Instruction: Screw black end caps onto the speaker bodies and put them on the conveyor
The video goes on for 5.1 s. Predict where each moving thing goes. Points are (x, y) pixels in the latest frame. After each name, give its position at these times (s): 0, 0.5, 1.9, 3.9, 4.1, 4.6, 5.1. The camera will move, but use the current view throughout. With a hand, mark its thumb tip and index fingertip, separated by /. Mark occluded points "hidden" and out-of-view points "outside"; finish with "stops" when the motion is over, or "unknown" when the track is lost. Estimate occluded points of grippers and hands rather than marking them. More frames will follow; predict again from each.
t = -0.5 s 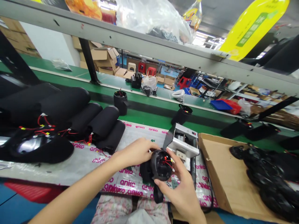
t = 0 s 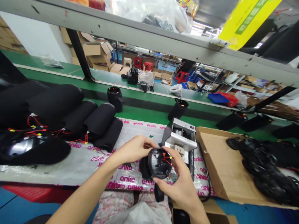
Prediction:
black cylindrical speaker body: (147, 168) (154, 170) (153, 168) (155, 170) (155, 169) stops
black end cap with strap: (160, 162) (155, 164) stops
black electric screwdriver: (191, 164) (191, 164) (194, 165) hidden (214, 138) (205, 133) (197, 128)
left hand: (157, 152)/(160, 152) (147, 155)/(155, 149) (158, 146)/(166, 159) (157, 147)/(167, 158) stops
right hand: (155, 176)/(161, 149) (158, 176)/(162, 153) (194, 154)/(196, 154) unknown

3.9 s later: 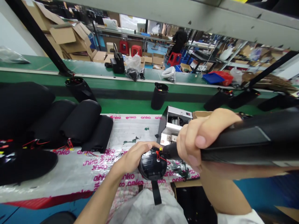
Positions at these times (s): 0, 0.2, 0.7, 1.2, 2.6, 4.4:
left hand: (152, 143)/(164, 152) (153, 142)/(165, 152) (154, 141)/(167, 154) (153, 142)/(166, 153) (149, 165)/(148, 145) (161, 172)/(146, 146)

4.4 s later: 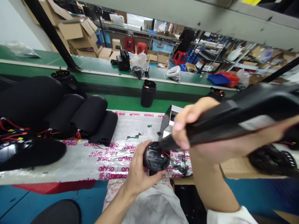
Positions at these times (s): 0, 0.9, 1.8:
black electric screwdriver: (229, 119) (244, 138) (230, 165)
left hand: (162, 167)/(149, 142) (165, 170)/(148, 142) (166, 172)/(148, 142)

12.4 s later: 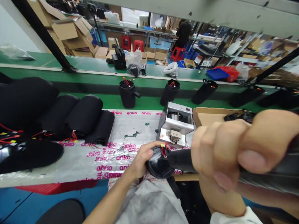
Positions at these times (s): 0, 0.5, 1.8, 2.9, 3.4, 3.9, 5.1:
black electric screwdriver: hidden hidden (224, 141) (226, 145) (220, 138) (209, 130) (216, 127)
black cylindrical speaker body with end cap: (160, 162) (161, 163) (163, 159) (170, 159) (168, 160) (171, 161) (145, 151)
left hand: (154, 150)/(168, 149) (154, 164)/(161, 146) (156, 162)/(153, 148) (157, 153)/(162, 146) (157, 155)/(161, 148) (157, 155)/(161, 147) (158, 159)/(142, 135)

